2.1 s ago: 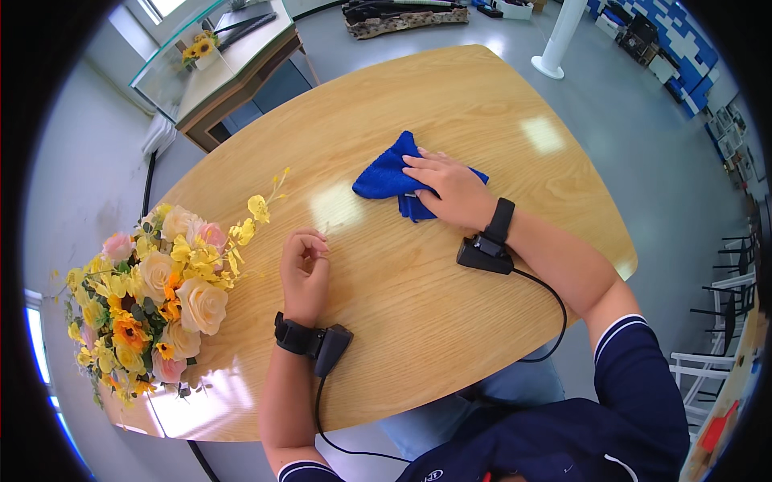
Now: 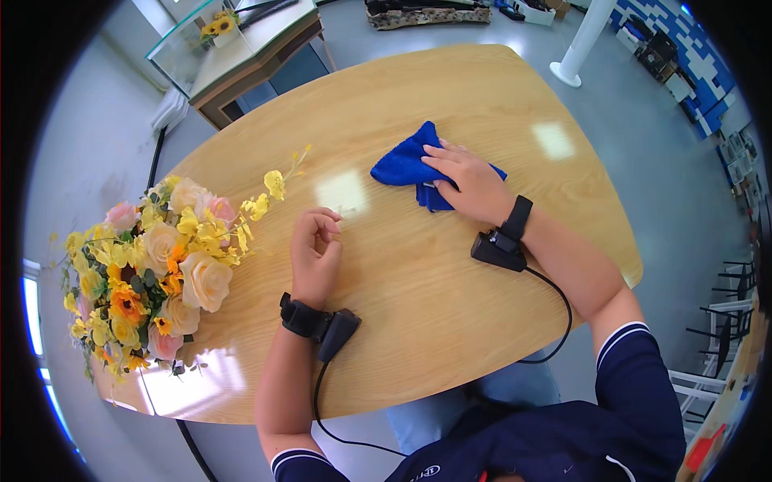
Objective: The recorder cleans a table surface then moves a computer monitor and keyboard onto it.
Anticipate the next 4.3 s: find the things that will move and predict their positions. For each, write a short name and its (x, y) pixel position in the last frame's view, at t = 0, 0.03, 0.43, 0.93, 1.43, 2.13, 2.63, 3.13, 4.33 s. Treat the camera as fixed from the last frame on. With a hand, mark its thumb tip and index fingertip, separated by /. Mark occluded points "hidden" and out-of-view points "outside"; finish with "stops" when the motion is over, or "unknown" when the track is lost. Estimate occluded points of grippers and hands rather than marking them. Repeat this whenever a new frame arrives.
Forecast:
blue cleaning cloth: (428, 169) (428, 169) (428, 168) (409, 228) (409, 216) (426, 175) (424, 176) (426, 171) (432, 175)
left hand: (332, 241)/(333, 227) (331, 241)/(333, 227) (332, 237)/(334, 223) (336, 239)/(338, 226) (336, 238)/(335, 227) (326, 229)/(326, 218) (333, 301)/(315, 268) (322, 361)/(292, 336) (356, 381)/(343, 331)
right hand: (440, 177)/(428, 158) (439, 178)/(428, 158) (439, 178)/(427, 159) (439, 233)/(406, 223) (432, 225)/(402, 215) (426, 187)/(415, 163) (411, 191)/(402, 169) (407, 170)/(404, 141) (595, 277)/(585, 237)

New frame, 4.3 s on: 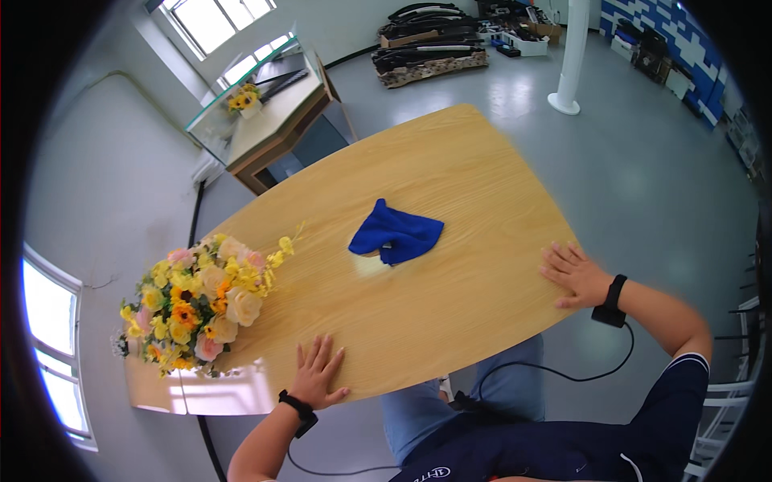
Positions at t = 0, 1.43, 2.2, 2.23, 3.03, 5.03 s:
left hand: (349, 388)/(341, 349) (367, 383)/(366, 355) (365, 380)/(365, 354) (364, 379)/(364, 353) (524, 286)/(491, 260) (561, 184)/(549, 190)
right hand: (557, 300)/(543, 266) (557, 405)/(565, 393) (564, 413)/(564, 417) (565, 411)/(565, 414) (621, 435)/(616, 435) (635, 148)/(637, 152)

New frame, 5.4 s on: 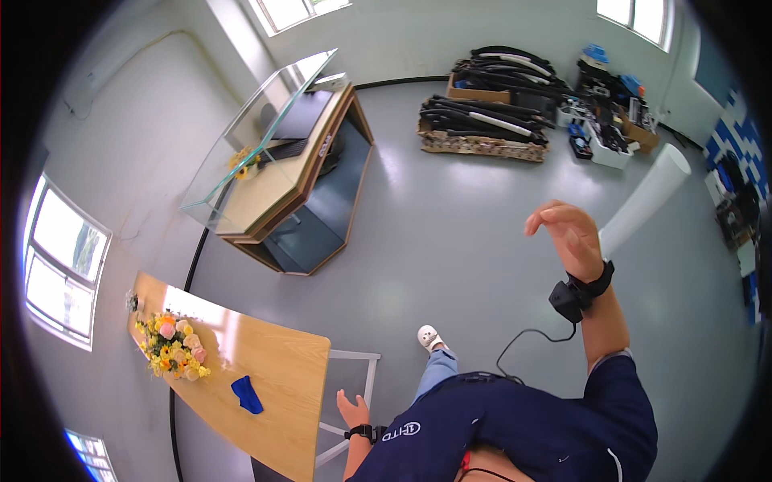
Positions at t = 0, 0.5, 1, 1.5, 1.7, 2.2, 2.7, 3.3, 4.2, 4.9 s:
left hand: (361, 394)/(345, 387) (351, 399)/(336, 411) (403, 375)/(394, 393) (377, 354)/(367, 374) (341, 344)/(328, 361) (292, 341)/(281, 355) unknown
right hand: (570, 241)/(544, 219) (302, 131)/(282, 112) (296, 60)/(294, 50) (252, 112)/(247, 112) (226, 174)/(224, 168) (203, 215)/(203, 218) (169, 236)/(165, 236) (187, 257)/(187, 256) (240, 240)/(244, 240) (242, 194)/(246, 196)

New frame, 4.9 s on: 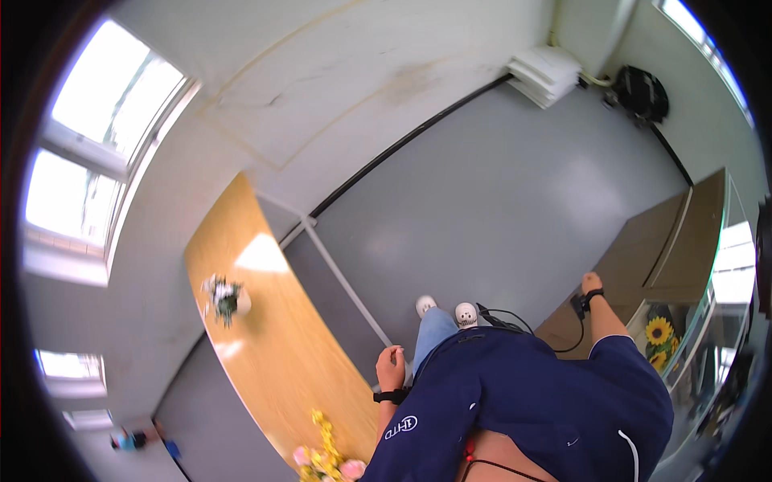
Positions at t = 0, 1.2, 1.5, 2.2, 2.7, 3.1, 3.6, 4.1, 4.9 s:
brown fold-down cabinet door: hidden (692, 237) (692, 237) (692, 237) (692, 237) (689, 236) (693, 235) (689, 230) (677, 210)
left hand: (396, 347)/(396, 346) (475, 168)/(472, 168) (494, 162)/(490, 163) (588, 120)/(586, 122) (586, 134)/(583, 135) (640, 139)/(638, 140) (624, 146)/(622, 147) (654, 154)/(649, 156) (680, 177)/(674, 180)
right hand: (582, 271)/(581, 274) (534, 326)/(532, 329) (626, 256)/(626, 257) (682, 234)/(683, 236) (696, 230)/(702, 236) (696, 231)/(702, 235) (693, 234)/(700, 239) (687, 231)/(695, 236) (667, 206)/(660, 216)

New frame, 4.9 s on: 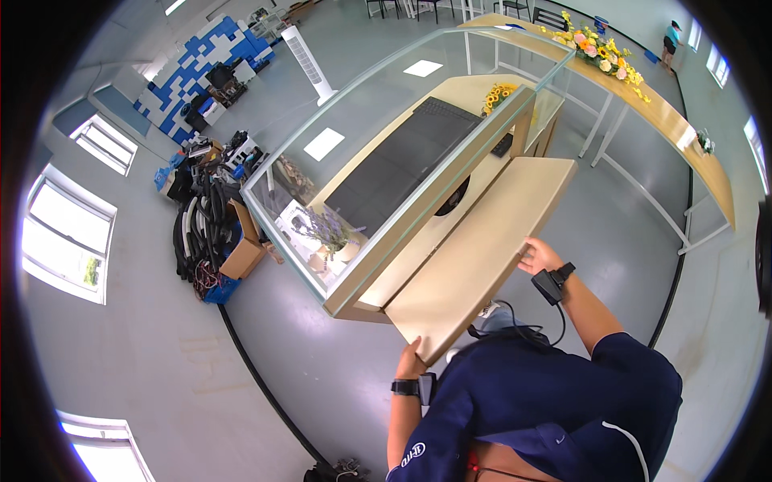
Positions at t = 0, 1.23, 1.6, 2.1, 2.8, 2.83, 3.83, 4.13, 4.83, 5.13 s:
brown fold-down cabinet door: (482, 249) (503, 274) (477, 255) (483, 254) (461, 254) stops
lavender plant in white pot: (337, 236) (337, 236) (337, 236) (337, 236) (337, 236) (337, 236) (336, 241) (337, 241) (345, 248) (367, 257)
left hand: (419, 335)/(424, 333) (446, 432)/(444, 430) (467, 417)/(467, 418) (469, 406)/(468, 408) (433, 401)/(432, 401) (431, 404)/(431, 403) (449, 421)/(452, 422) (449, 421)/(452, 421) (446, 424)/(449, 424) (438, 424)/(440, 424)
right hand: (525, 236)/(519, 236) (514, 281)/(499, 284) (504, 271)/(490, 275) (490, 273)/(483, 276) (495, 274)/(497, 277) (494, 274)/(496, 277) (361, 261)/(351, 248) (359, 262)/(352, 253) (361, 265)/(365, 262) (395, 268)/(394, 264)

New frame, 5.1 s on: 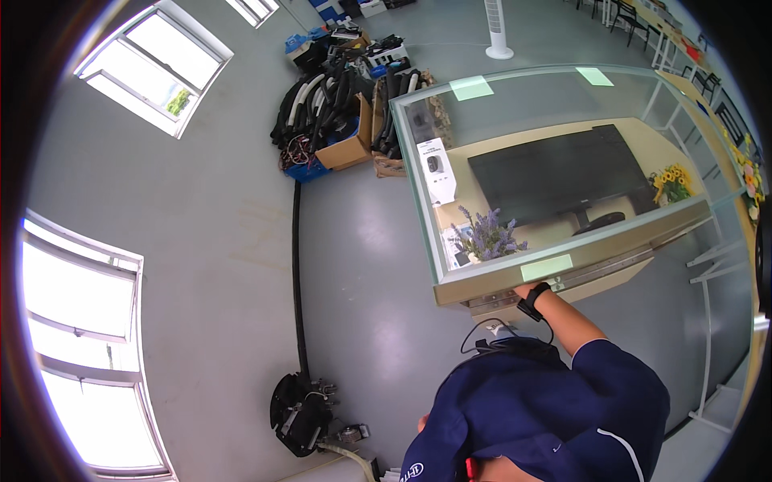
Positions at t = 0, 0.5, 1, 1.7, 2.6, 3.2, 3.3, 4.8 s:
lavender plant in white pot: (486, 245) (569, 314) (612, 311) (420, 93) (413, 109) (415, 102) stops
left hand: (431, 411)/(432, 412) (426, 398)/(425, 398) (429, 377)/(430, 376) unknown
right hand: (501, 267)/(501, 261) (578, 337)/(582, 333) (620, 345)/(623, 334) (422, 115)/(432, 110) (418, 140)/(421, 127) (609, 313)/(621, 321) (615, 322)/(626, 332) (645, 258)/(641, 253)

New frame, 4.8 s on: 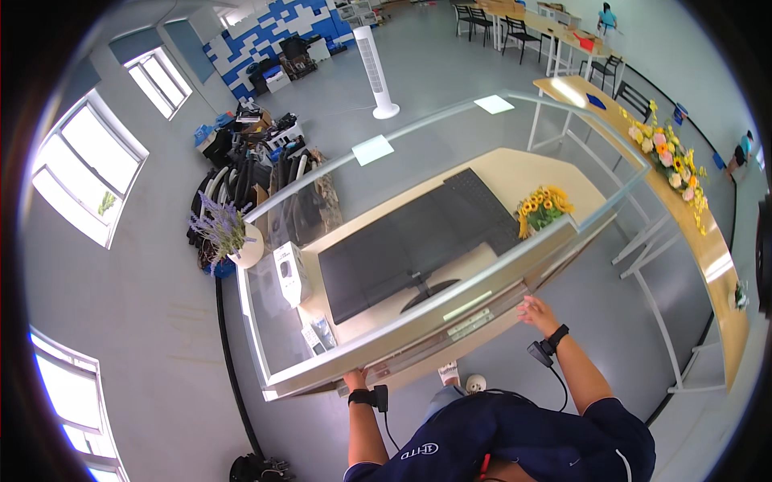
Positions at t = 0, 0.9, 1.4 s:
left hand: (349, 355)/(349, 353) (345, 319)/(352, 315) (361, 315)/(366, 309)
right hand: (526, 301)/(524, 295) (491, 240)/(483, 242) (484, 247)/(477, 250)

